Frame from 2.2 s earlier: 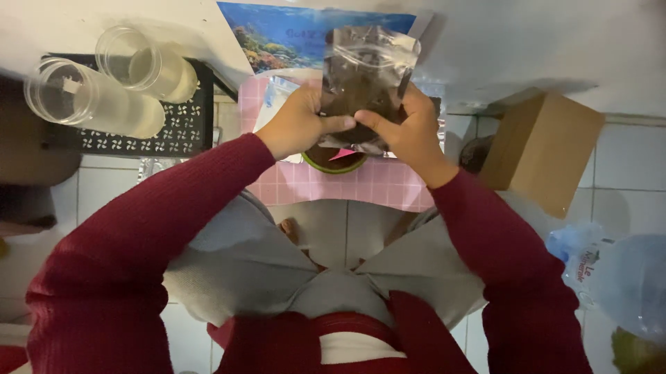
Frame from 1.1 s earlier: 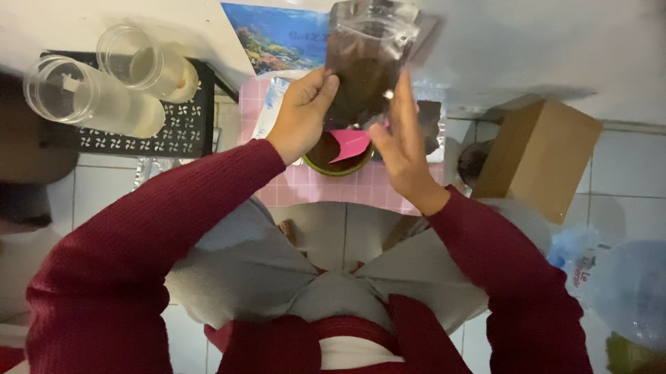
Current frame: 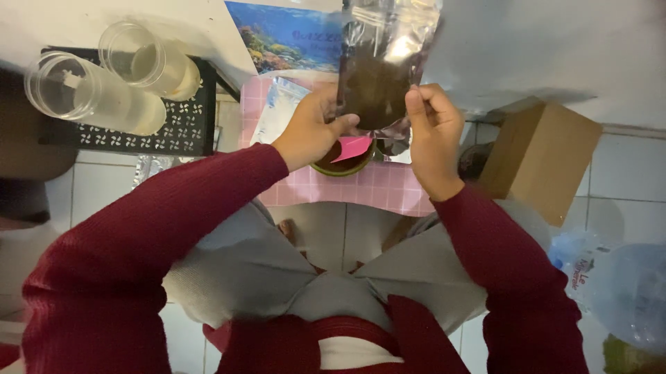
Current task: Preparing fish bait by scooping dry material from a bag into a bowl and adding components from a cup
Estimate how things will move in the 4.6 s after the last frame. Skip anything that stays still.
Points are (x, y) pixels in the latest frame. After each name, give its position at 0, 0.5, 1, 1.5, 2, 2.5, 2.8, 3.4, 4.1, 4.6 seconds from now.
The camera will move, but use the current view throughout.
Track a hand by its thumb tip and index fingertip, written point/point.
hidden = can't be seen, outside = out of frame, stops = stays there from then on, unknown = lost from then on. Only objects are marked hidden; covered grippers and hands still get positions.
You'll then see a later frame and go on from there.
clear foil zip pouch of brown bait: (383, 66) (403, 93) (407, 93) (400, 80) (383, 58) (373, 73) (378, 71) (378, 66) (374, 64) (380, 53)
left hand: (364, 115)/(369, 96) (377, 140)/(380, 119) (384, 121)/(378, 101) (359, 93)/(370, 97) (331, 78)/(348, 83) (375, 103)/(356, 83) (380, 102)/(364, 84) (339, 78)/(353, 82) (333, 72)/(351, 64) (354, 72)/(363, 53)
right hand: (412, 91)/(404, 109) (391, 115)/(400, 104) (399, 116)/(409, 107) (408, 80)/(404, 88) (394, 94)/(396, 80) (378, 108)/(383, 101) (396, 100)/(397, 102) (405, 99)/(446, 59) (392, 121)/(426, 63) (404, 99)/(392, 105)

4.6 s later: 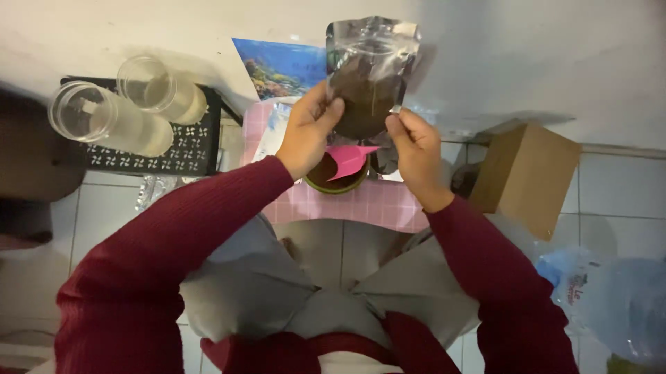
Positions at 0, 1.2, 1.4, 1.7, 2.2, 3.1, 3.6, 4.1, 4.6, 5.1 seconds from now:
clear foil zip pouch of brown bait: (368, 81) (353, 84) (350, 85) (349, 90) (312, 86) (293, 94) (286, 93) (289, 114) (291, 125) (310, 126)
pink plastic scoop: (350, 160) (350, 160) (350, 160) (350, 160) (350, 160) (344, 158) (356, 152) (373, 153) (380, 151) (386, 119)
left hand: (345, 97)/(353, 81) (324, 82)/(340, 80) (320, 81)/(326, 99) (321, 82)/(320, 104) (357, 97)/(282, 45) (316, 115)/(302, 81) (302, 107)/(296, 70) (288, 139)/(286, 97) (287, 150)/(292, 109) (303, 147)/(308, 111)
right hand: (392, 121)/(382, 126) (363, 147)/(404, 100) (373, 137)/(397, 96) (372, 120)/(379, 139) (338, 138)/(343, 141) (375, 159)/(375, 151) (398, 154)/(382, 145) (412, 161)/(403, 151) (417, 164)/(413, 147) (430, 138)/(430, 126)

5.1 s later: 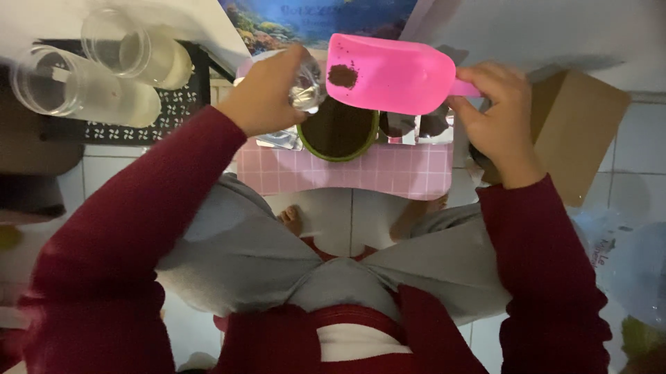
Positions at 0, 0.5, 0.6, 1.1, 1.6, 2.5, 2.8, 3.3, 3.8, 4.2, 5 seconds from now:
clear foil zip pouch of brown bait: (305, 87) (305, 86) (305, 87) (304, 89) (305, 92) (308, 92) (302, 79) (300, 82) (298, 81) (287, 79) (299, 90)
pink plastic scoop: (393, 76) (380, 68) (378, 68) (374, 70) (369, 68) (373, 65) (397, 61) (372, 108) (357, 115) (372, 113) (388, 72)
left hand: (299, 114)/(302, 69) (311, 115)/(302, 70) (311, 114)/(313, 55) (307, 114)/(304, 71) (304, 113)/(312, 58) (308, 115)/(311, 61) (309, 113)/(296, 56) (310, 115)/(290, 69) (310, 115)/(287, 75) (302, 115)/(283, 59) (309, 126)/(299, 72)
right hand: (448, 97)/(448, 81) (456, 75)/(437, 65) (457, 75)/(437, 64) (455, 67)/(436, 61) (457, 66)/(432, 57) (459, 64)/(435, 57) (464, 72)/(451, 54) (426, 109)/(407, 105) (404, 113)/(388, 107) (425, 117)/(411, 102) (456, 89)/(447, 74)

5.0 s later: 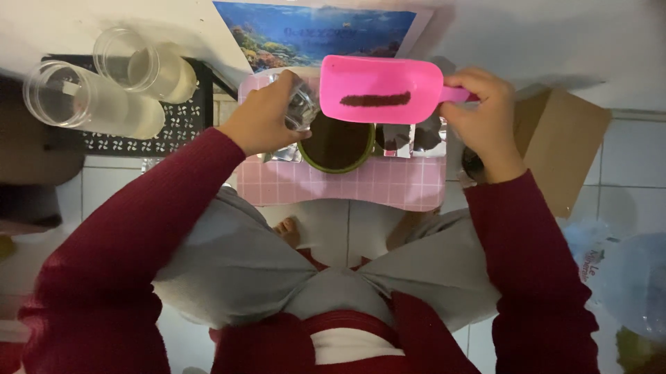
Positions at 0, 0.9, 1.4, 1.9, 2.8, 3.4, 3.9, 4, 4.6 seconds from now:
clear foil zip pouch of brown bait: (301, 106) (308, 116) (309, 121) (307, 124) (303, 108) (306, 112) (301, 110) (297, 110) (306, 113)
pink plastic scoop: (384, 90) (366, 90) (361, 94) (357, 98) (379, 122) (359, 126) (361, 127) (365, 125) (393, 95)
left hand: (310, 139)/(301, 89) (319, 140)/(308, 96) (315, 143)/(323, 83) (313, 144)/(318, 99) (307, 141)/(296, 97) (305, 146)/(297, 100) (303, 145)/(295, 97) (299, 144)/(295, 95) (310, 146)/(301, 100)
right hand: (448, 107)/(438, 93) (445, 83)/(421, 83) (437, 81)/(411, 88) (435, 79)/(408, 93) (433, 120)/(411, 108) (402, 128)/(386, 117) (408, 126)/(393, 117) (420, 125)/(401, 116) (446, 116)/(441, 94)

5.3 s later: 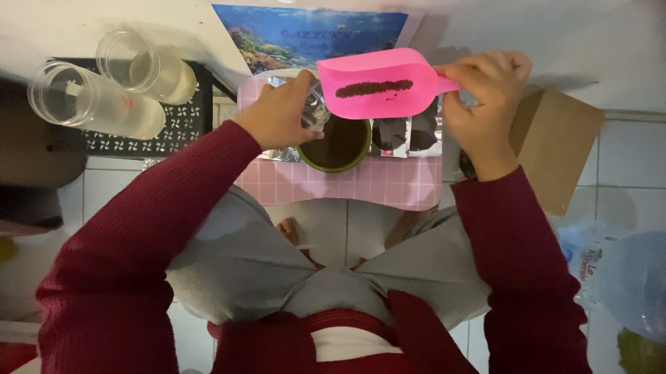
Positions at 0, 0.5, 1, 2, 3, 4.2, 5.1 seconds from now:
clear foil zip pouch of brown bait: (314, 110) (313, 113) (312, 116) (279, 61) (351, 72) (357, 90) (356, 66)
pink plastic scoop: (381, 84) (370, 89) (369, 94) (359, 120) (339, 143) stops
left hand: (322, 138)/(311, 92) (321, 141)/(311, 95) (319, 142)/(316, 94) (304, 93)/(274, 49) (346, 109)/(327, 67) (350, 133)/(349, 116) (327, 94)/(340, 94)
right hand: (457, 84)/(435, 79) (447, 82)/(424, 79) (450, 83)/(417, 83) (403, 112)/(378, 104) (337, 108)/(345, 101) (348, 127)/(363, 104) (371, 116)/(398, 67)

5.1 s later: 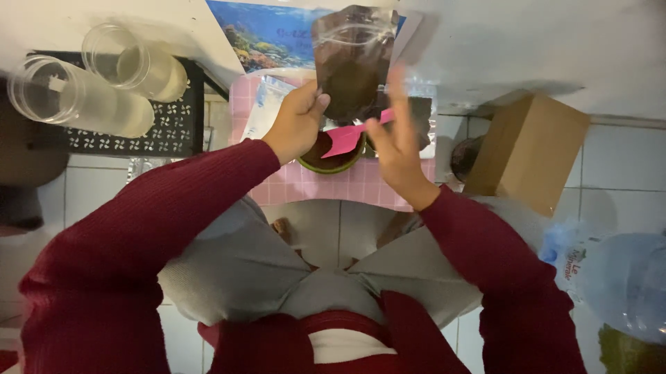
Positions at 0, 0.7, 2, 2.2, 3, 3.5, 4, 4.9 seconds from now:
clear foil zip pouch of brown bait: (354, 66) (368, 74) (349, 68) (349, 70) (357, 79) (318, 84) (295, 86) (291, 100)
left hand: (324, 94)/(337, 94) (328, 106)/(341, 98) (318, 81)/(311, 101) (319, 82)/(313, 101) (337, 90)/(331, 61) (349, 99)/(301, 42) (310, 109)/(288, 55) (296, 131)/(287, 83)
right hand: (370, 118)/(397, 68) (398, 97)/(388, 97) (367, 122)/(391, 75) (370, 120)/(399, 69) (372, 102)/(375, 121) (337, 120)/(334, 118) (382, 119)/(381, 127) (390, 129)/(376, 121)

